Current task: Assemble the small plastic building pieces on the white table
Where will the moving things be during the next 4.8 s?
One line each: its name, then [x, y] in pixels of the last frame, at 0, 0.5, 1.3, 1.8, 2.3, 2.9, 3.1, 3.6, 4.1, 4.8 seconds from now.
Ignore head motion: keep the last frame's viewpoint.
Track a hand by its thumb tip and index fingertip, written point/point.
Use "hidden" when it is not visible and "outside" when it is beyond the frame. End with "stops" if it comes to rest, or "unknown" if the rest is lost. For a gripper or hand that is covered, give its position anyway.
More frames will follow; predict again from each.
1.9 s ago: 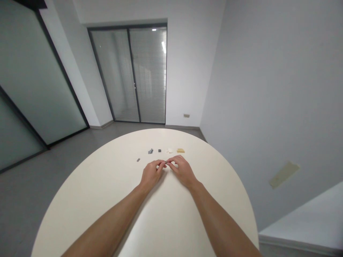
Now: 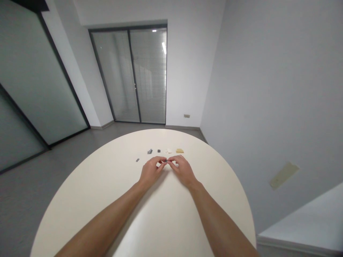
small dark gray building piece: [166, 161] [165, 161] [157, 152] hidden hidden [158, 153] stops
left hand: [165, 163]/[166, 160] [165, 163]/[167, 162] [158, 154]/[158, 153] [157, 154]/[157, 155] [157, 154]/[157, 154] [139, 158]/[137, 155] [139, 160]/[136, 157] [141, 161]/[143, 162] [154, 165]/[158, 166] [160, 167]/[165, 167]

